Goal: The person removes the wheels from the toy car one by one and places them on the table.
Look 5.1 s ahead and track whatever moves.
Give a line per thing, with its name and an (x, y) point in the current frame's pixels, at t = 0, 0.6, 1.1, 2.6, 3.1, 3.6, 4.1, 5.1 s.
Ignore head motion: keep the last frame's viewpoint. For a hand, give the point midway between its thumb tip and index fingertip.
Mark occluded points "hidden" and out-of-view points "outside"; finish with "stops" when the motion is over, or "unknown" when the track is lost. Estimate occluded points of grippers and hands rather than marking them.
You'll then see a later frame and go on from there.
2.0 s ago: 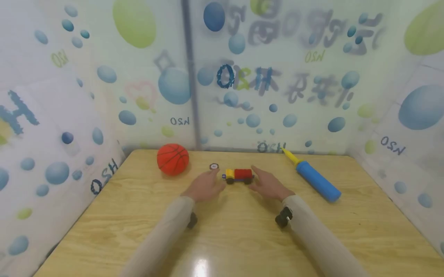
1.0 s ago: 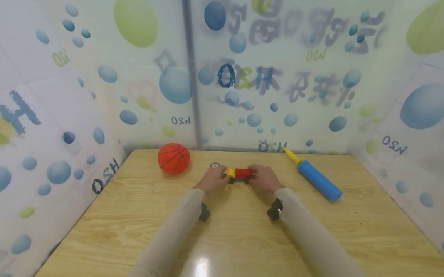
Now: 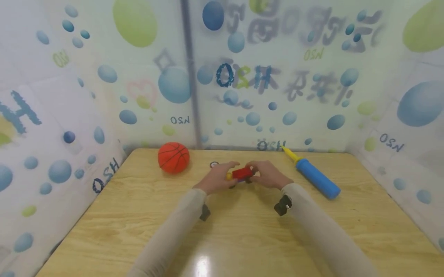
red, yellow and blue toy car: (239, 175) (240, 182) (239, 177) (240, 181) (239, 184) (233, 178) (230, 177) (228, 174)
black toy wheel: (249, 179) (250, 179) (247, 167) (247, 168) (246, 172) (252, 163) (250, 172) (253, 172)
black toy wheel: (234, 186) (237, 194) (241, 187) (242, 191) (241, 195) (234, 188) (231, 187) (229, 184)
left hand: (236, 172) (242, 177) (238, 169) (242, 171) (241, 173) (233, 168) (230, 166) (227, 163)
right hand: (244, 174) (242, 172) (239, 167) (241, 172) (240, 174) (245, 164) (246, 172) (248, 174)

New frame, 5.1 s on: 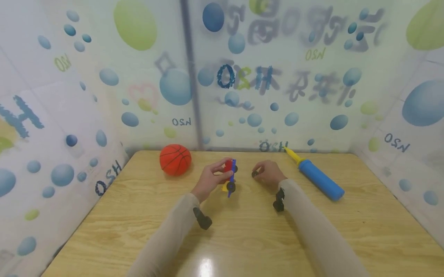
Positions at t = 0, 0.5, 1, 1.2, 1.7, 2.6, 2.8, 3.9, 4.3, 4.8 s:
red, yellow and blue toy car: (230, 176) (230, 176) (231, 176) (230, 177) (230, 176) (231, 177) (232, 177) (236, 179) (238, 181) (241, 181)
black toy wheel: (231, 186) (232, 186) (233, 186) (233, 186) (234, 186) (235, 185) (236, 184) (239, 188) (241, 189) (243, 189)
left hand: (229, 165) (229, 165) (229, 166) (229, 166) (229, 166) (229, 166) (230, 166) (236, 169) (240, 170) (242, 170)
right hand: (250, 176) (250, 174) (251, 171) (252, 169) (244, 172) (234, 183) (233, 184) (232, 190) (236, 193) (239, 193)

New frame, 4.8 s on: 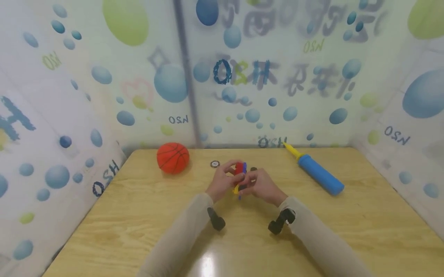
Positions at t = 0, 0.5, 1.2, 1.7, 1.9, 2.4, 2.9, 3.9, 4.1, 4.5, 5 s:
red, yellow and blue toy car: (239, 178) (232, 177) (221, 176) (222, 175) (223, 175) (225, 178) (225, 178) (228, 176) stops
black toy wheel: (242, 187) (239, 187) (255, 167) (256, 166) (259, 167) (262, 170) (261, 169) hidden hidden hidden (262, 168)
right hand: (237, 192) (237, 190) (252, 167) (254, 166) (256, 166) (260, 169) (258, 169) (247, 167) (241, 170) (233, 178) (227, 186)

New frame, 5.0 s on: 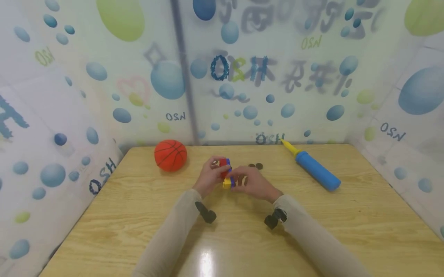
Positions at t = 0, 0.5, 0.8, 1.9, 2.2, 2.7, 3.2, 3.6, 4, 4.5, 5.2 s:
red, yellow and blue toy car: (227, 173) (227, 173) (228, 173) (237, 177) (237, 178) (236, 180) (236, 181) (237, 185) (238, 186) (237, 189) (228, 180)
black toy wheel: hidden hidden hidden (242, 184) (245, 183) (244, 173) (242, 168) (243, 170) (244, 173) (245, 175) (253, 167)
black toy wheel: hidden hidden hidden hidden (234, 191) (239, 194) (241, 191) (243, 195) (242, 197) (242, 199) (232, 190)
left hand: (224, 162) (223, 161) (223, 161) (238, 176) (239, 178) (237, 172) (235, 169) (238, 173) (239, 175) (238, 176) (230, 170)
right hand: (225, 183) (225, 183) (227, 181) (241, 174) (242, 172) (243, 166) (238, 168) (237, 171) (237, 175) (239, 178) (249, 169)

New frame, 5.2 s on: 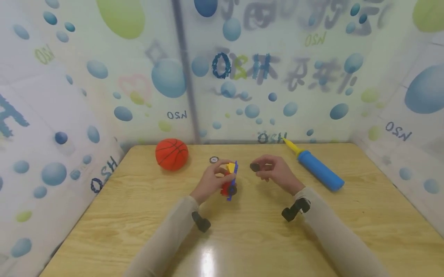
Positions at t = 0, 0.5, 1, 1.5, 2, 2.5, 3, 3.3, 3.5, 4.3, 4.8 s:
black toy wheel: (255, 167) (260, 167) (264, 166) (268, 165) stops
right hand: (251, 169) (255, 168) (259, 168) (263, 167) (266, 167) (265, 167) (266, 161) (257, 166) (249, 171) (231, 188) (229, 190)

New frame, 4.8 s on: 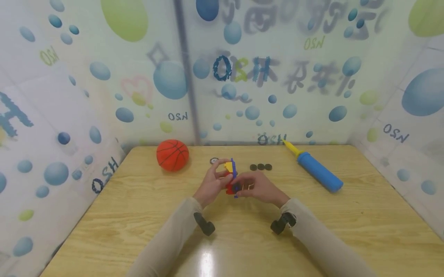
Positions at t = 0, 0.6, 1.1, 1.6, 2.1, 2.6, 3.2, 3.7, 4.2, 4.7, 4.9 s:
black toy wheel: (237, 188) (240, 188) (240, 189) (240, 188) (240, 189) (251, 182) (261, 180) (274, 175) (278, 167) stops
right hand: (230, 190) (232, 192) (232, 193) (232, 192) (233, 193) (244, 185) (256, 181) (271, 176) (275, 168) stops

